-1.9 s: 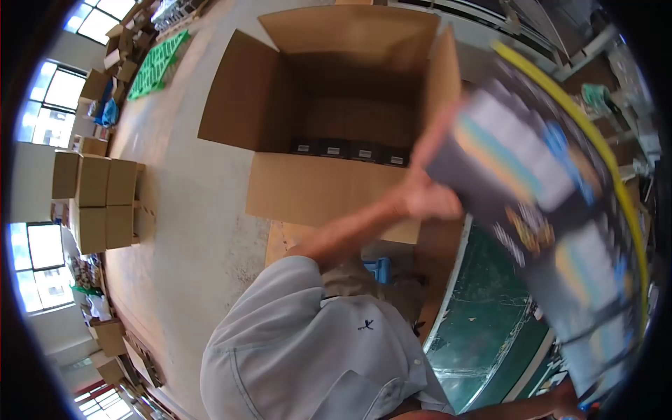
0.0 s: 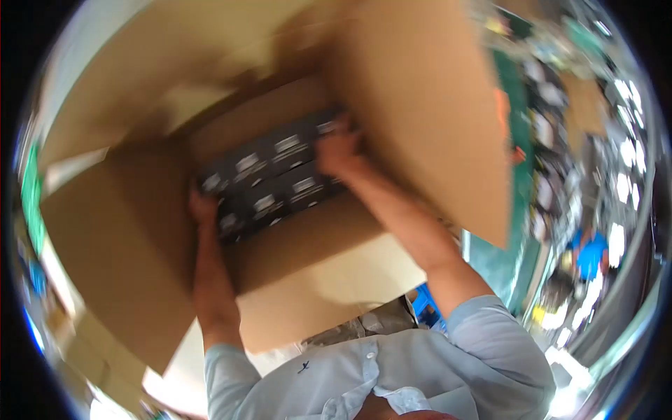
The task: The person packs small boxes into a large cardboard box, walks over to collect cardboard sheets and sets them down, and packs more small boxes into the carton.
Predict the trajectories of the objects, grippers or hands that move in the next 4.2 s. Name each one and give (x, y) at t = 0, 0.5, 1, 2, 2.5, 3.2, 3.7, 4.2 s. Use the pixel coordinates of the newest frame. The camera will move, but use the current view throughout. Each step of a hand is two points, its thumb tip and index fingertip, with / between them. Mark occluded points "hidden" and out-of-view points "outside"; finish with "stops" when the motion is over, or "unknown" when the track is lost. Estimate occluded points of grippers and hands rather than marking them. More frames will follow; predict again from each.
row of four black light bulb boxes: hidden (553, 175) (553, 175) (554, 196) (548, 190) (546, 222) (517, 231) (544, 233)
left hand: (209, 192)/(193, 177) (213, 184)/(194, 168) (576, 226)/(589, 214) (569, 195)/(575, 191) (566, 152)/(558, 139) (564, 191)/(559, 174) (531, 203)/(543, 178) (564, 226)/(572, 185)
right hand: (325, 158)/(325, 141) (453, 296)/(451, 281) (554, 257)/(550, 256) (557, 242)/(553, 243) (562, 239)/(560, 238) (557, 261)/(552, 258) (516, 278)/(518, 276) (525, 300)/(527, 298)

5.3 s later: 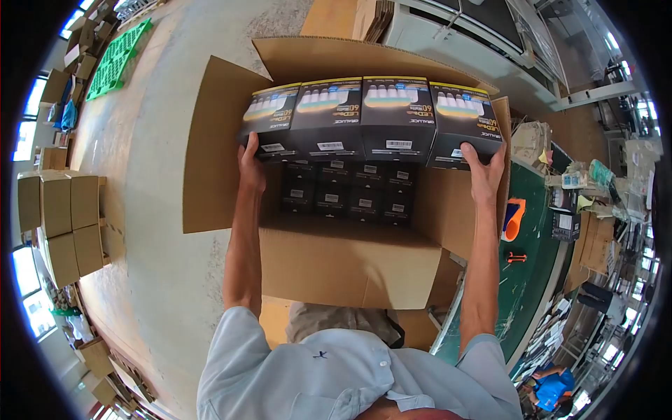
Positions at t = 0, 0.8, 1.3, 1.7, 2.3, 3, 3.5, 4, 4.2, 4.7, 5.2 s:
row of four black light bulb boxes: (363, 119) (366, 132) (364, 133) stops
row of four black light bulb boxes: (565, 215) (565, 215) (565, 215) (565, 215) (565, 215) (565, 215) (567, 212) (558, 214) (552, 250) (514, 345) (509, 351)
left hand: (250, 133)/(258, 125) (294, 127)/(280, 120) (299, 128)/(292, 116) (332, 157)/(325, 133) (384, 169)/(382, 167) (539, 300)/(542, 297) (579, 221)/(585, 214) (570, 214)/(569, 199) (566, 252)/(570, 231) (533, 334)/(539, 316) (534, 336)/(535, 322)
right hand: (462, 145)/(486, 124) (432, 151)/(438, 146) (416, 145)/(427, 135) (377, 161)/(385, 145) (473, 296)/(475, 288) (569, 258)/(578, 254) (576, 230)/(587, 227) (570, 244)/(563, 254) (559, 277)/(552, 286) (509, 388)/(514, 393) (483, 409)/(476, 410)

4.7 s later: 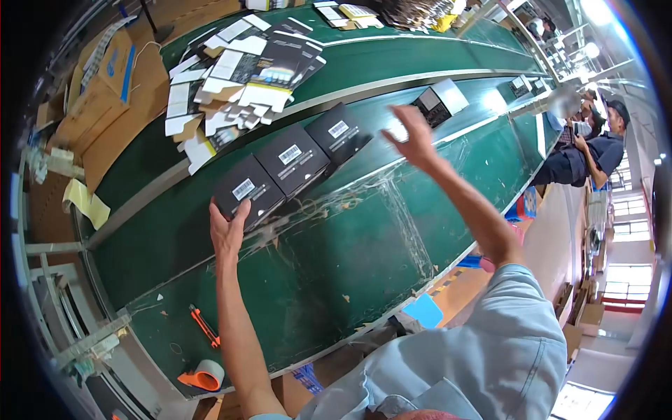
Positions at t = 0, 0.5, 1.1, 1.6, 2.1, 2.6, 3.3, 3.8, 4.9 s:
row of four black light bulb boxes: (294, 160) (311, 149) (337, 211) (333, 215) (232, 358) outside outside outside outside
left hand: (246, 202)/(217, 197) (249, 196)/(230, 192) (273, 274)/(230, 257) (278, 292)/(238, 268) outside outside outside outside outside
right hand: (382, 130)/(389, 105) (433, 97)/(437, 99) (419, 193)/(418, 166) (421, 210)/(418, 198) (384, 148)/(369, 131) outside outside (279, 413)/(258, 407) (335, 357)/(317, 349)

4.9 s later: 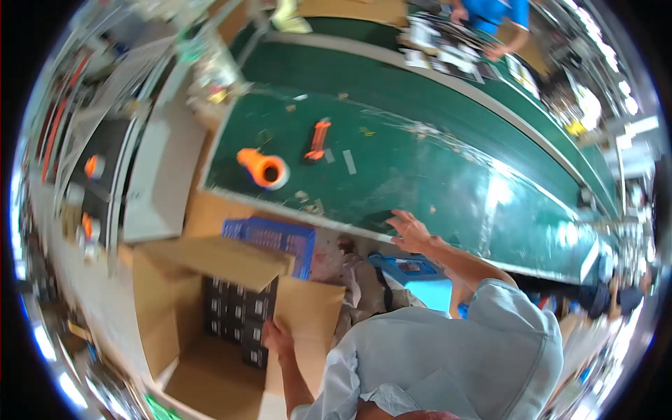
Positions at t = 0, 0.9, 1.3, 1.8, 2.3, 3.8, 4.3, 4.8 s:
black marker pen: hidden hidden hidden (193, 30) (193, 30) (198, 22) (188, 17) hidden
left hand: (280, 319)/(271, 317) (294, 322)/(278, 315) (283, 322)/(274, 327) stops
right hand: (394, 241)/(388, 222) (427, 278)/(430, 239) (423, 277)/(424, 242) (423, 286)/(427, 241) (425, 260)/(425, 237) (201, 23)/(199, 18) (195, 9)/(191, 6) (226, 2)/outside

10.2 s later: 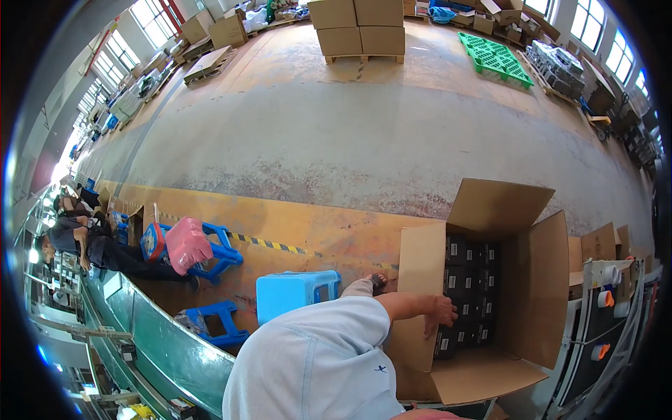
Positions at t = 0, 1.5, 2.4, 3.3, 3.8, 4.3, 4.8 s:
black marker pen: hidden hidden hidden (418, 399) (417, 357) (421, 291) (369, 158)
left hand: (423, 336)/(447, 326) (428, 337)/(445, 325) (428, 338)/(442, 324) (429, 352)/(437, 343) (416, 353)/(415, 346) (420, 269)/(399, 276) (363, 152)/(366, 158)
right hand: (408, 401)/(415, 397) (393, 410)/(405, 409) (387, 416)/(397, 417) (420, 395)/(428, 391) (409, 353)/(408, 354) (429, 302)/(429, 298) (387, 158)/(378, 165)

